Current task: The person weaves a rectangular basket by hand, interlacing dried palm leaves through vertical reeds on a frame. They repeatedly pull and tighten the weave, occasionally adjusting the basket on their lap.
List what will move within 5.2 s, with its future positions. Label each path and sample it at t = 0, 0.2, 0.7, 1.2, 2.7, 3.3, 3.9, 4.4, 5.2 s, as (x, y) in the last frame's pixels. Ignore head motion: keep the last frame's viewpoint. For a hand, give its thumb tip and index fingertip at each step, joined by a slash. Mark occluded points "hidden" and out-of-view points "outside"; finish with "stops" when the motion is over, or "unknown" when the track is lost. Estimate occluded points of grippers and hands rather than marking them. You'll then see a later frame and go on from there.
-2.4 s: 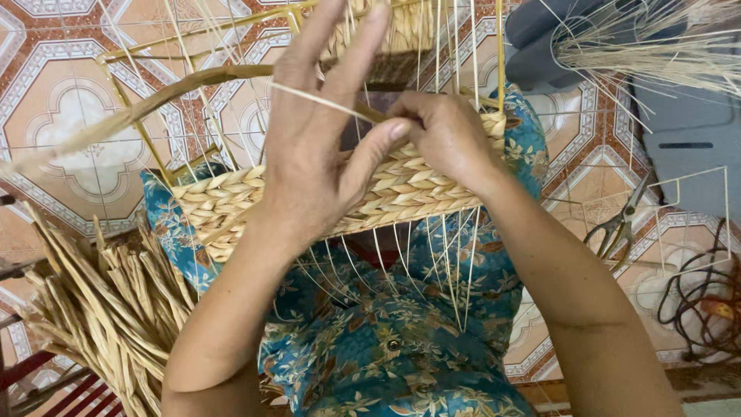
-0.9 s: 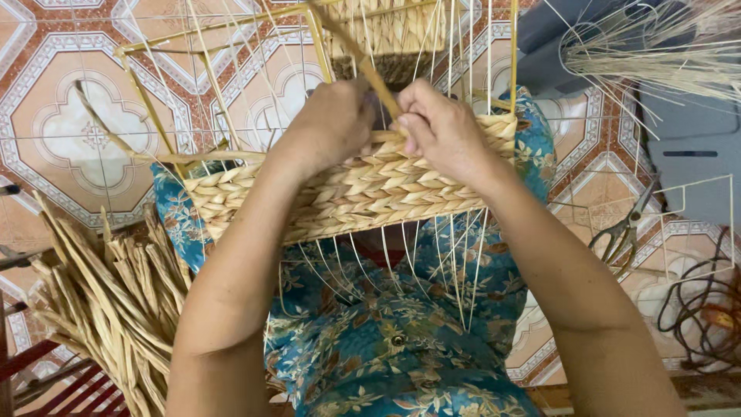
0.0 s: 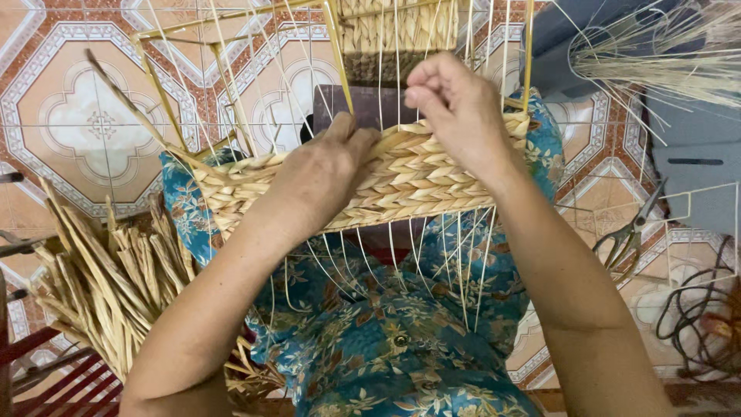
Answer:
tan dried leaf strand: (174, 151) (186, 162) (245, 62) (244, 65) (359, 175) (342, 174) (306, 65) hidden hidden
short tan dried leaf strand: hidden hidden (238, 155) hidden hidden (272, 159) hidden hidden hidden
left hand: (364, 165)/(369, 126) (337, 169)/(337, 147) (374, 115)/(374, 124) (349, 123)/(364, 87) (353, 102)/(332, 60) (305, 198)/(304, 195) (343, 138)/(345, 130) (263, 102)/(288, 67) (293, 158)/(294, 143)
right hand: (411, 98)/(410, 91) (384, 145)/(382, 126) (395, 128)/(398, 121) (387, 131)/(385, 131) (374, 126)/(374, 124) (387, 108)/(375, 99) (372, 131)/(369, 125) (355, 129)/(352, 128) (332, 141)/(328, 136)

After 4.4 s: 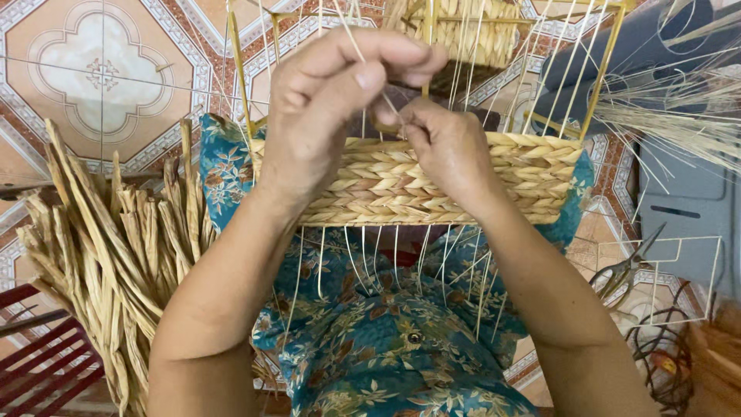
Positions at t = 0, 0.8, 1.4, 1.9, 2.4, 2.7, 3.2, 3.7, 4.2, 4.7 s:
rectangular woven basket on wire frame: (405, 166) (406, 167) (414, 170) (412, 167) (420, 147) (415, 141) (422, 140) (421, 156) (421, 156) (425, 169)
long pale dried leaf strand: hidden hidden hidden hidden hidden hidden hidden (245, 253) (224, 225) (222, 206)
short tan dried leaf strand: hidden hidden (240, 216) (247, 222) (308, 170) (308, 170) (308, 170) (308, 170) (308, 170) hidden
left hand: (375, 76)/(405, 46) (345, 140)/(350, 126) (407, 125)/(403, 128) (350, 142)/(332, 134) (23, 219)/(20, 214) (112, 245)/(95, 248) (121, 250)/(108, 257) (214, 274)/(211, 255) (366, 228)/(370, 179) (387, 142)/(384, 129)
right hand: (405, 124)/(402, 121) (388, 131)/(383, 125) (403, 120)/(396, 120) (387, 123)/(388, 117) (500, 181)/(495, 177) (488, 182)/(484, 181) (485, 182)/(481, 175) (448, 207)/(436, 174) (395, 204)/(391, 194) (413, 130)/(409, 117)

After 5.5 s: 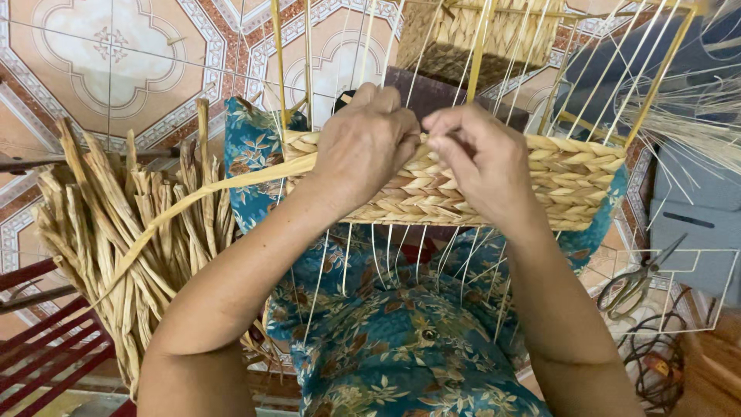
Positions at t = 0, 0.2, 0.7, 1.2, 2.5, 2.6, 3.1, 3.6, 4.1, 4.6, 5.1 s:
long pale dried leaf strand: (232, 183) (229, 191) (176, 211) (215, 189) (222, 160) (220, 139) (198, 51) (157, 149) (205, 151) (122, 197) (186, 197)
tan dried leaf strand: hidden hidden (357, 122) (432, 49) (214, 107) (246, 98) (237, 69) (268, 80) (299, 92) (331, 105) (383, 44)
left hand: (410, 143)/(405, 133) (402, 175)/(410, 125) (361, 104)/(351, 80) (413, 93)/(401, 103) (386, 139)/(375, 122) (396, 148)/(384, 136) (387, 65)/(387, 68) (384, 140)/(319, 14) (356, 154)/(354, 117) (301, 104)/(276, 96) (374, 105)/(365, 110)
right hand: (432, 132)/(435, 132) (420, 104)/(428, 105) (396, 131)/(398, 118) (423, 108)/(417, 102) (389, 115)/(389, 108) (386, 115)/(387, 108) (401, 103)/(402, 95) (377, 118)/(374, 116) (385, 102)/(385, 98) (359, 123)/(357, 116) (377, 109)/(369, 90)

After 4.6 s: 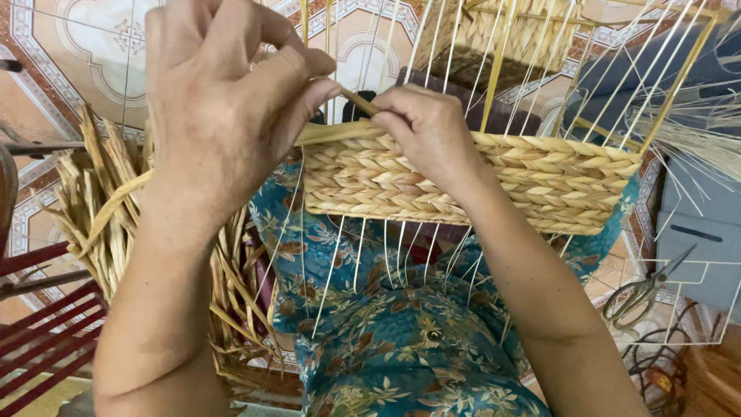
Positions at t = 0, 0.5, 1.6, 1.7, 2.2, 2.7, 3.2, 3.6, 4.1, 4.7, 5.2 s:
long pale dried leaf strand: (145, 180) (206, 183) (164, 44) (196, 18) (262, 37) (135, 124) (179, 135) (123, 158) (179, 152) (167, 195) (150, 60)
tan dried leaf strand: (353, 98) (408, 41) (233, 88) (217, 92) (185, 140) (184, 130) (179, 166) (291, 95) (340, 72) (190, 110) (255, 125)
left hand: (328, 95)/(305, 86) (396, 101)/(386, 106) (335, 116)/(311, 99) (349, 101)/(328, 101) (323, 49)/(358, 75) (332, 116)/(298, 60) (321, 151)/(315, 109) (295, 121)/(266, 93) (350, 99)/(346, 103) (308, 163)/(292, 121) (310, 149)/(272, 132)
right hand: (378, 119)/(376, 112) (396, 106)/(389, 87) (356, 105)/(360, 110) (364, 99)/(368, 102) (381, 95)/(376, 92) (361, 112)/(351, 115) (361, 98)/(364, 90) (330, 114)/(330, 115) (355, 97)/(349, 90) (345, 95)/(342, 82) (318, 105)/(323, 106)

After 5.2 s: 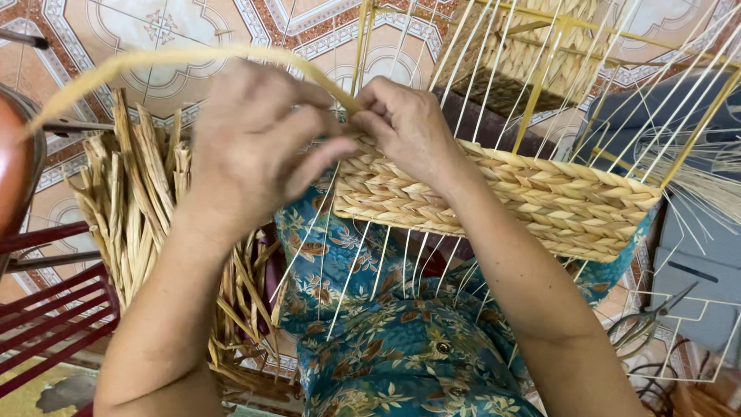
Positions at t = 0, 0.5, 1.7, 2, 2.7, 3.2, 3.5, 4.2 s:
long pale dried leaf strand: (208, 52) (356, 28) (339, 58) (271, 100) (195, 93) (244, 54) stops
tan dried leaf strand: (300, 123) (344, 140) (308, 161) (308, 161) (308, 161) (279, 150) (289, 102) (281, 117)
left hand: (354, 151)/(321, 131) (329, 116)/(332, 93) (301, 85)/(310, 95) (245, 76)/(250, 83) (90, 102)/(137, 85) (341, 127)/(336, 119) (329, 110)/(334, 121) (334, 128)/(333, 115)
right hand: (354, 111)/(359, 113) (372, 98)/(384, 77) (415, 93)/(400, 84) (386, 100)/(376, 90) (330, 123)/(334, 110) (320, 89)/(319, 84) (323, 83)/(322, 80) (323, 78)/(323, 75)

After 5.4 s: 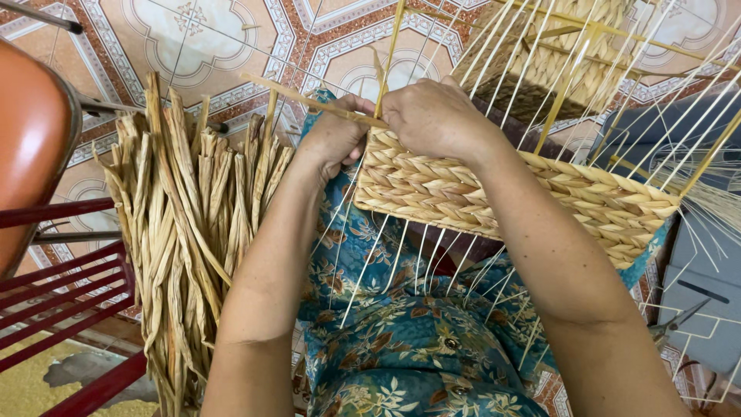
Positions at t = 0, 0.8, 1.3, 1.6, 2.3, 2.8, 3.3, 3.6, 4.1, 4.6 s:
long pale dried leaf strand: (379, 75) (354, 134) (334, 114) (357, 143) (340, 158) (193, 34) (323, 34) (322, 34) (324, 36) (312, 75)
tan dried leaf strand: (313, 102) (313, 102) (313, 102) (313, 102) (313, 102) (313, 102) (356, 157) (347, 173) (318, 105) hidden
left hand: (373, 122)/(374, 111) (345, 114)/(351, 109) (323, 116)/(325, 118) (345, 134)/(352, 127) (326, 137)/(335, 144) (188, 32)/(186, 21) (346, 148)/(358, 122) (367, 169)/(377, 133) (355, 110)/(360, 109) (369, 113)/(376, 119)
right hand: (393, 115)/(397, 129) (376, 69)/(373, 78) (374, 69)/(370, 79) (375, 64)/(370, 76) (374, 62)/(367, 74) (353, 115)/(356, 113) (348, 76)/(360, 71) (348, 75)/(357, 72) (345, 74)/(356, 70) (384, 68)/(387, 69)

